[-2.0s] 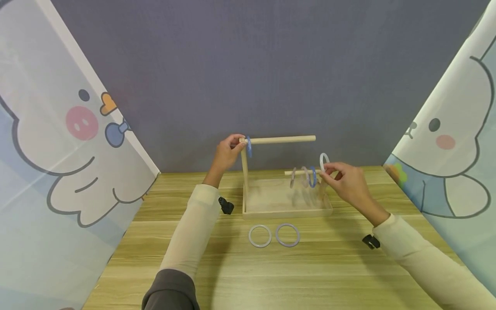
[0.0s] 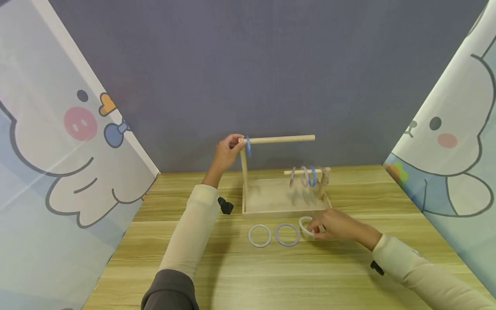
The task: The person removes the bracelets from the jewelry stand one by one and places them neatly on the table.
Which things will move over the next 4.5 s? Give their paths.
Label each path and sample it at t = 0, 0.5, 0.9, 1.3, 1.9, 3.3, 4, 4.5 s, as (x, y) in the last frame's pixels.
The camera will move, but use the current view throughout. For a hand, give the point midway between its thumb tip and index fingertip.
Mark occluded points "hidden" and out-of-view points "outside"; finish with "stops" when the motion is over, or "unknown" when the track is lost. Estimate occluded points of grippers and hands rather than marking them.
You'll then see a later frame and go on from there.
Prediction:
right hand: (314, 241) (317, 249) (320, 254) (319, 254) (318, 253) (290, 198) (278, 176) (272, 165)

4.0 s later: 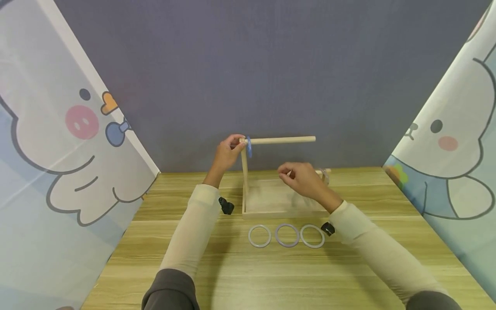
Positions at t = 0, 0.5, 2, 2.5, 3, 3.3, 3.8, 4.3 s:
right hand: (278, 176) (273, 165) (248, 148) (246, 146) (244, 147) (243, 148) (243, 148) (247, 145)

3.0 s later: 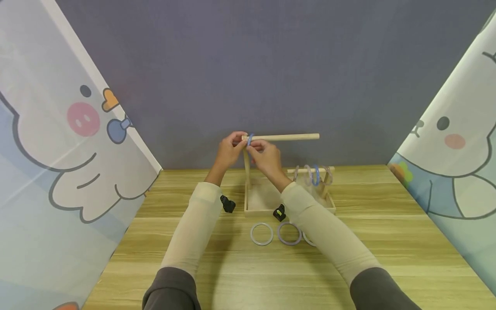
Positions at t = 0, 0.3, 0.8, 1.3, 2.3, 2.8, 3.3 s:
blue bracelet: (250, 142) (249, 142) (250, 142) (254, 141) (254, 138) (258, 141) (261, 140)
right hand: (246, 145) (245, 145) (245, 146) (249, 143) (250, 143) (254, 147) (257, 146)

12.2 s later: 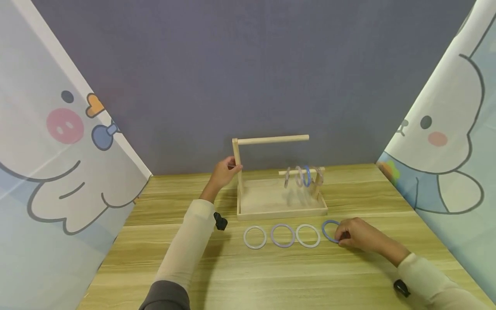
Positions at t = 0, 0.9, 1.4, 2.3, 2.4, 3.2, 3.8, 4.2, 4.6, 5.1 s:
right hand: (341, 250) (329, 225) (316, 211) (297, 195) (294, 193) (292, 180) stops

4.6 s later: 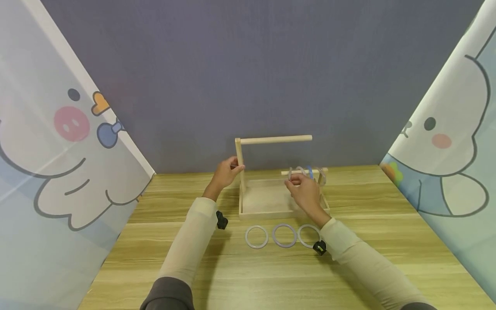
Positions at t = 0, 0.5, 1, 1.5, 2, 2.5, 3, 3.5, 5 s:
translucent gray bracelet: (290, 176) (290, 175) (291, 173) (289, 172) (282, 173) (275, 177) (275, 183) (277, 189) (264, 236)
right hand: (288, 181) (289, 182) (289, 180) (287, 180) (280, 181) (275, 186) (273, 193) (273, 203) (265, 258)

